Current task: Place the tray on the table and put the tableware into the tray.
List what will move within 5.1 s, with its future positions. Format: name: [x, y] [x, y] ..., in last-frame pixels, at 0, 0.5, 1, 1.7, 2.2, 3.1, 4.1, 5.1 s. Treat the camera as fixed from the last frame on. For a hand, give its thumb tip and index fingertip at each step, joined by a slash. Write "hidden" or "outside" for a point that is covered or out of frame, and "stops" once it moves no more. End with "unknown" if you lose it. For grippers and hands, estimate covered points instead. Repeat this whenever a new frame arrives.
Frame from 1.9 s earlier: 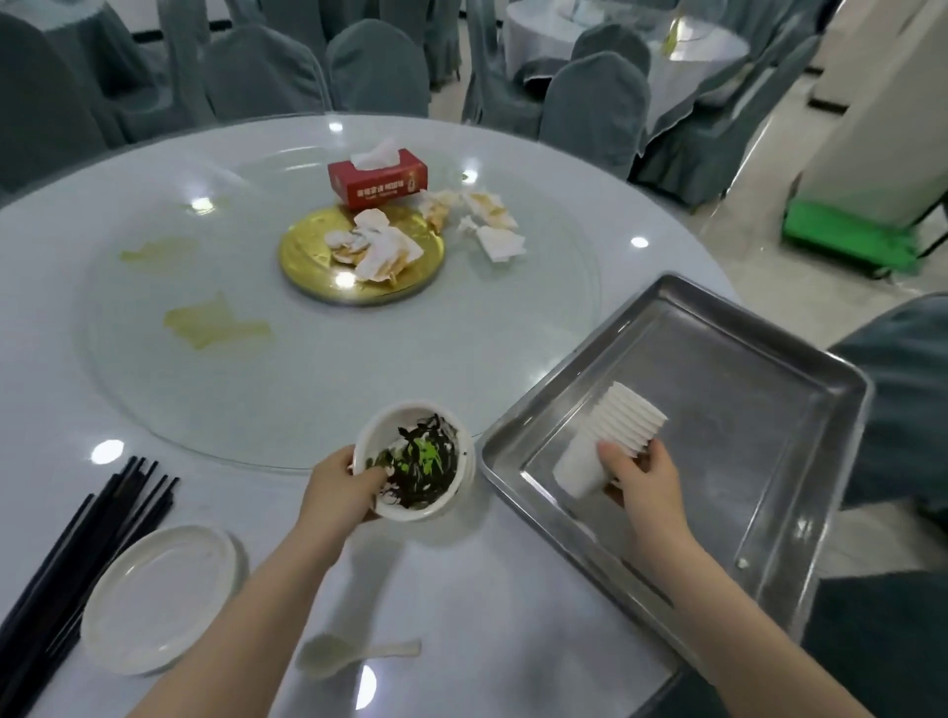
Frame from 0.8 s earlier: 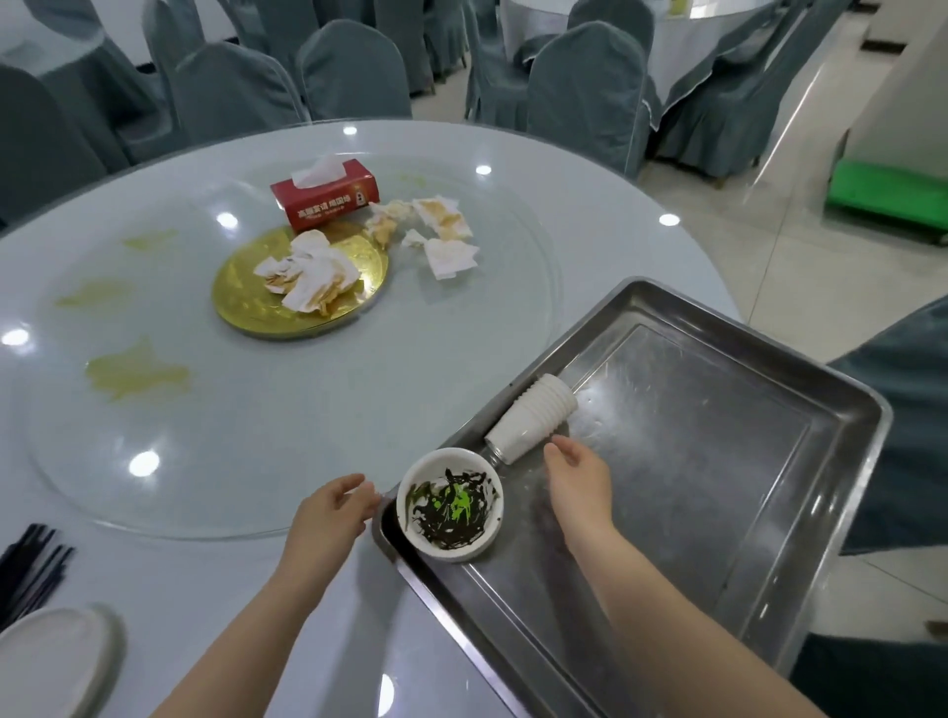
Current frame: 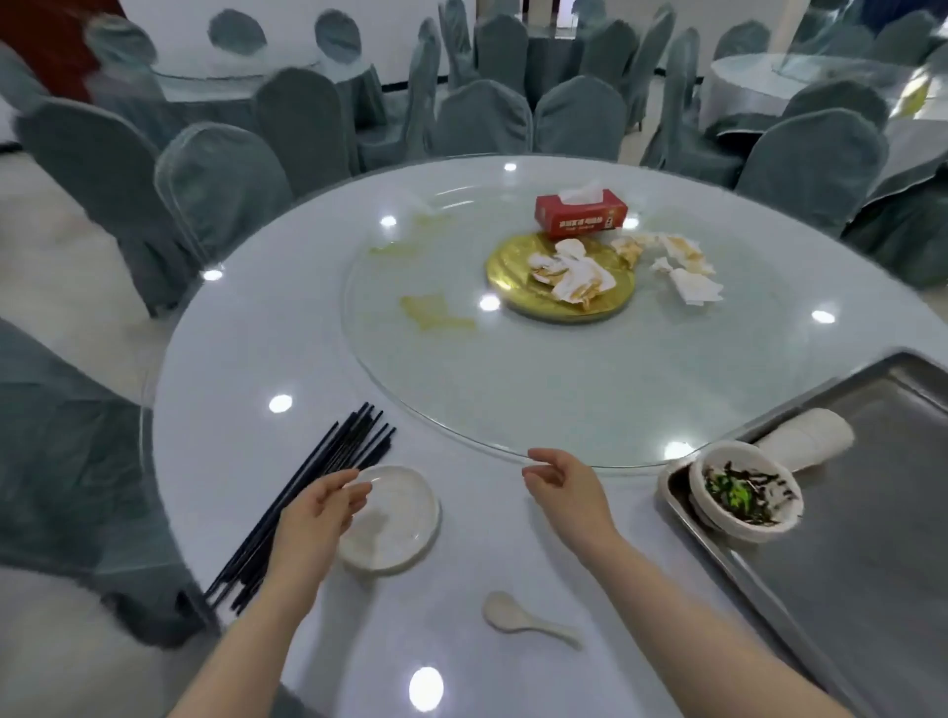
small white plate: [387, 518] [387, 520] [413, 519] [451, 509] [635, 453] [865, 526] stops
bundle of black chopsticks: [308, 489] [329, 494] [345, 484] [351, 500] [459, 418] [707, 403] [867, 445] [916, 465]
left hand: [348, 491]/[360, 474] [318, 541]/[272, 509] [307, 537]/[292, 516] [312, 538]/[307, 533] [409, 469]/[411, 461] [713, 426]/[717, 407] [916, 457]/[925, 456] [925, 454]/[918, 426]
right hand: [530, 480]/[526, 459] [432, 518]/[447, 502] [465, 528]/[466, 529] [502, 526]/[509, 522] [676, 500]/[676, 478] [899, 567]/[901, 562] outside outside

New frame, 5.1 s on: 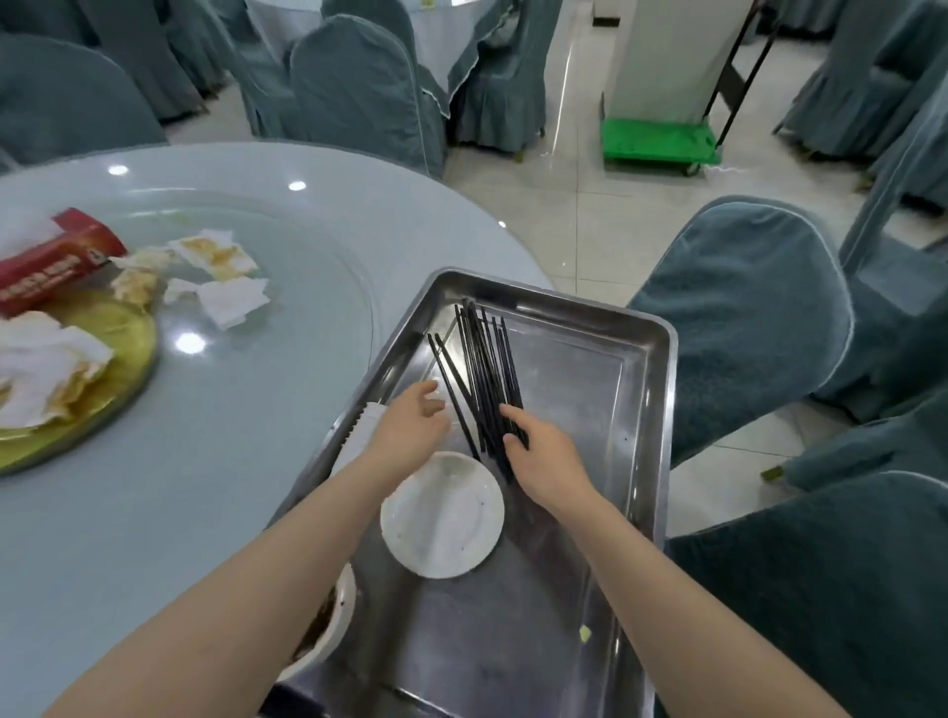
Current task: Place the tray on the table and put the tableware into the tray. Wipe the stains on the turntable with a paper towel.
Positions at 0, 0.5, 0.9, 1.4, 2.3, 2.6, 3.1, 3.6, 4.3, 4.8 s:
bundle of black chopsticks: [486, 388] [504, 376] stops
white soup spoon: outside outside outside outside [263, 590] [259, 606] [292, 604] stops
glass turntable with gold hub: [44, 378] [44, 378] [44, 378] [44, 378] [44, 378] [32, 394] [15, 390] [24, 381] stops
crumpled stained napkins: [47, 367] [47, 367] [47, 367] [47, 367] [47, 367] [47, 367] [47, 367] [47, 367] [19, 381] [43, 379]
crumpled stained napkins: [209, 277] [209, 277] [209, 277] [209, 277] [209, 277] [209, 277] [209, 277] [209, 277] [234, 330] [278, 344]
left hand: [443, 416]/[437, 380] [93, 673]/[106, 592] outside outside outside outside outside outside outside [62, 384]/[4, 341]
right hand: [508, 433]/[501, 400] [333, 580]/[309, 558] outside outside [305, 593]/[301, 592] [266, 591]/[282, 552] [128, 578]/[140, 535] [139, 420]/[133, 384] [168, 375]/[151, 366] [190, 382]/[209, 339]

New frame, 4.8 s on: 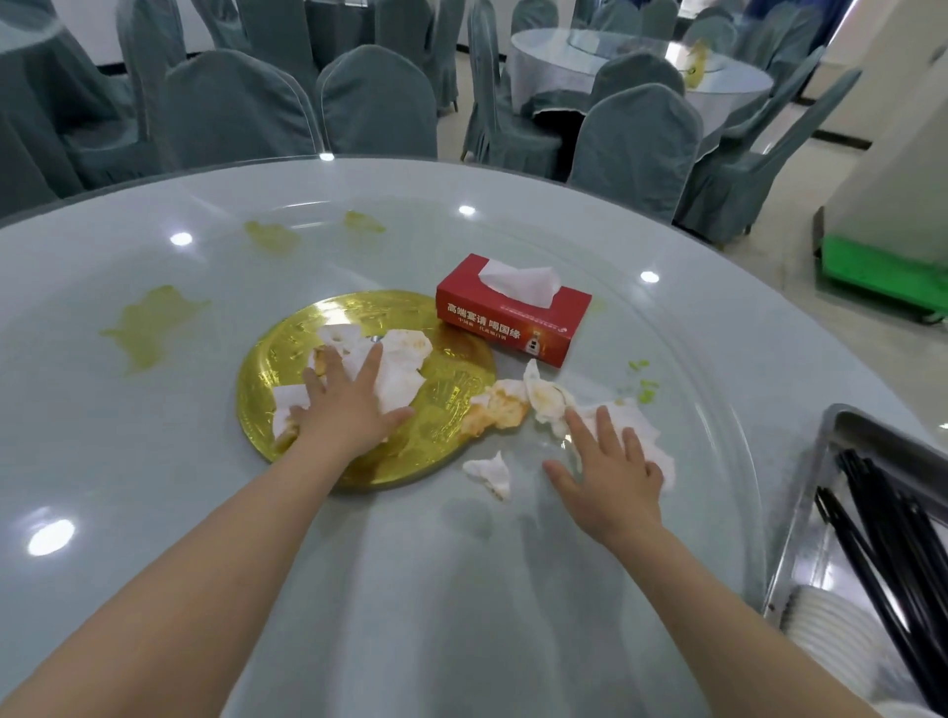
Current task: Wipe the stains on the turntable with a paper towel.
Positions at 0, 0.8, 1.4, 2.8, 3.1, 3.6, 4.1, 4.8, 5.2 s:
crumpled stained napkins: [358, 378] [355, 447] [354, 479] [339, 600] [641, 686] outside outside outside outside
crumpled stained napkins: [595, 422] [532, 472] [446, 478] [535, 675] outside outside outside outside outside
left hand: [412, 406]/[374, 341] [335, 481]/[362, 461] [375, 528]/[365, 503] outside outside outside outside outside outside/[443, 690]
right hand: [551, 456]/[572, 409] [583, 533]/[552, 497] [471, 491]/[447, 470] outside outside outside outside outside outside/[572, 648]

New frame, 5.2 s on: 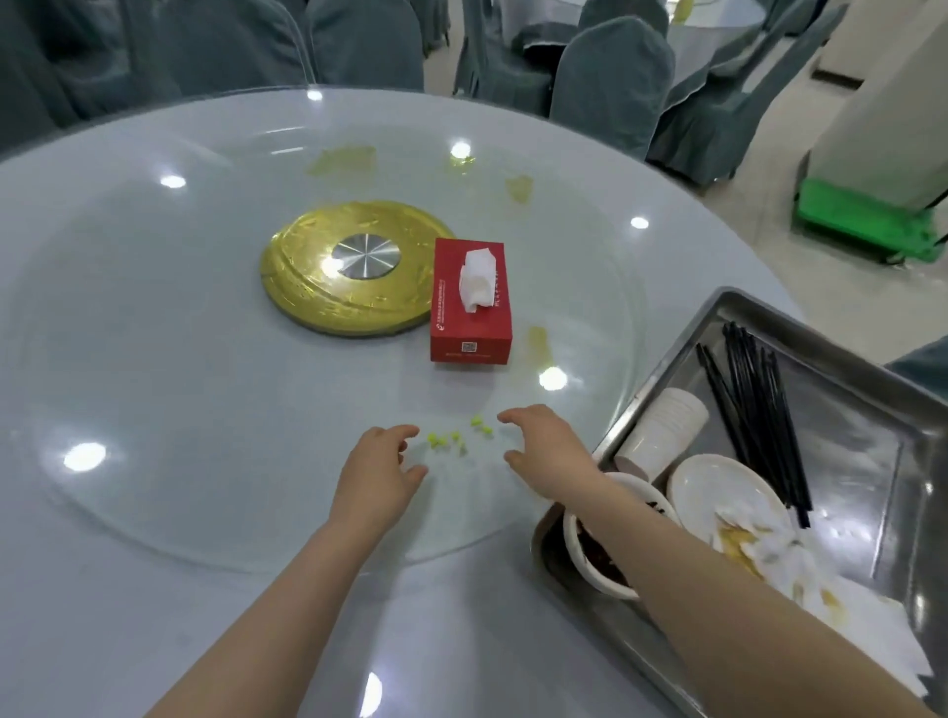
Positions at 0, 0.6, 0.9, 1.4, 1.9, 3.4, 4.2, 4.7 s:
green vegetable scraps: [456, 435] [467, 442] [468, 440] [470, 464] [673, 508] [724, 487] [724, 487] hidden
left hand: [422, 465]/[415, 425] [456, 442]/[458, 431] [446, 433]/[462, 426] [467, 465]/[475, 458] [691, 510]/[716, 510] [436, 539]/[357, 474] [405, 547]/[325, 472] [367, 559]/[302, 474]
right hand: [507, 448]/[500, 412] [483, 431]/[480, 430] [508, 447]/[503, 441] [642, 461]/[647, 454] [819, 564]/[827, 558] [449, 466]/[443, 435] [400, 480]/[403, 471] [651, 456]/[656, 456]

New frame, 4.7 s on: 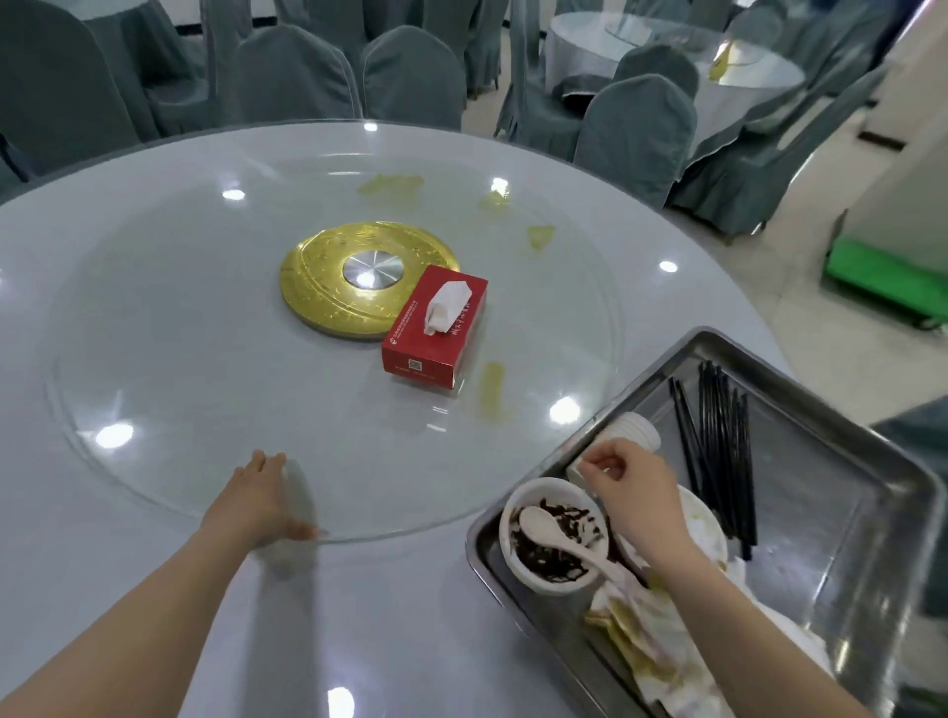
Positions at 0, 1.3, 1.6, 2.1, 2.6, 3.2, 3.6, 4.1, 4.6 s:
red tissue box: [436, 326] [436, 326] [370, 337] [335, 337] [302, 331] [279, 323] [250, 313] stops
white paper towel: hidden [397, 322] [370, 334] [335, 324] [392, 304] [377, 399] [368, 380] [325, 401] [296, 380]
left hand: [322, 531]/[280, 451] [271, 466]/[204, 410] [355, 371]/[295, 312] [324, 372]/[279, 315] [300, 385]/[218, 326] [267, 378]/[275, 353] [239, 467]/[179, 399] [258, 493]/[197, 417] [252, 490]/[193, 414]
right hand: [579, 463]/[582, 462] [427, 331]/[409, 293] [393, 336]/[383, 323] [360, 315]/[359, 322] [415, 312]/[415, 313] [398, 396]/[388, 391] [395, 370]/[386, 371] [356, 421]/[336, 398] [310, 390]/[304, 386]

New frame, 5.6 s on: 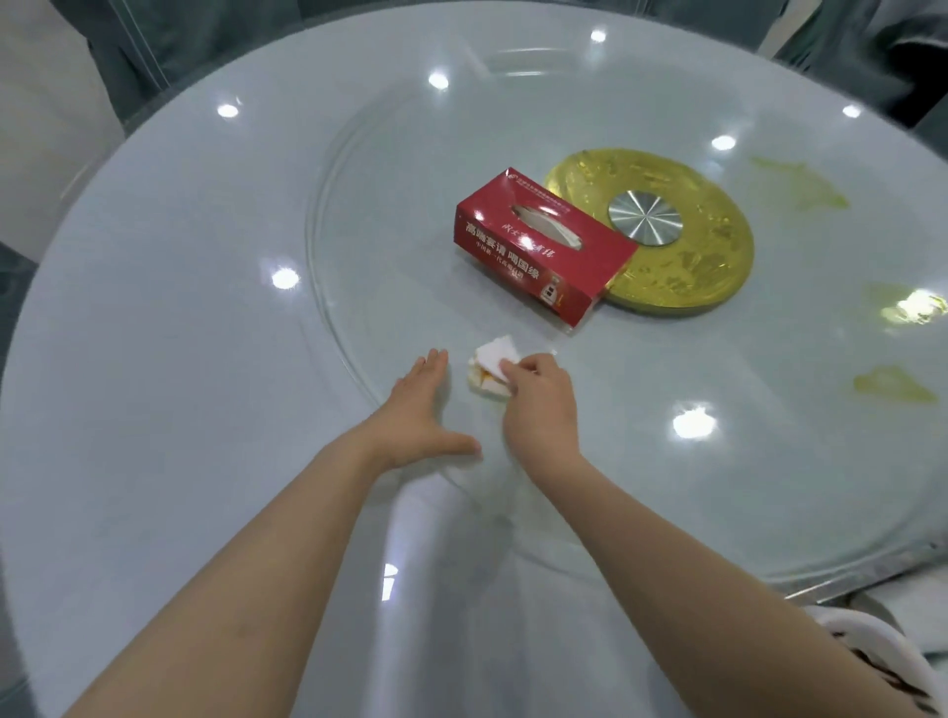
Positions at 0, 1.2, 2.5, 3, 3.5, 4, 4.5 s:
glass turntable with gold hub: [646, 229] [670, 235] [678, 239] stops
white paper towel: [493, 367] [792, 478] [707, 475] [707, 421] [611, 489] [723, 477] [843, 480]
left hand: [476, 440]/[442, 348] [647, 524]/[586, 416] [567, 533]/[524, 399] [550, 524]/[516, 392] [537, 518]/[509, 384] [517, 511]/[496, 379] [500, 463]/[506, 372]
right hand: [518, 395]/[496, 367] [845, 505]/[796, 470] [738, 506]/[693, 481] [739, 453]/[715, 425] [653, 501]/[601, 486] [746, 502]/[726, 478] [852, 503]/[841, 479]

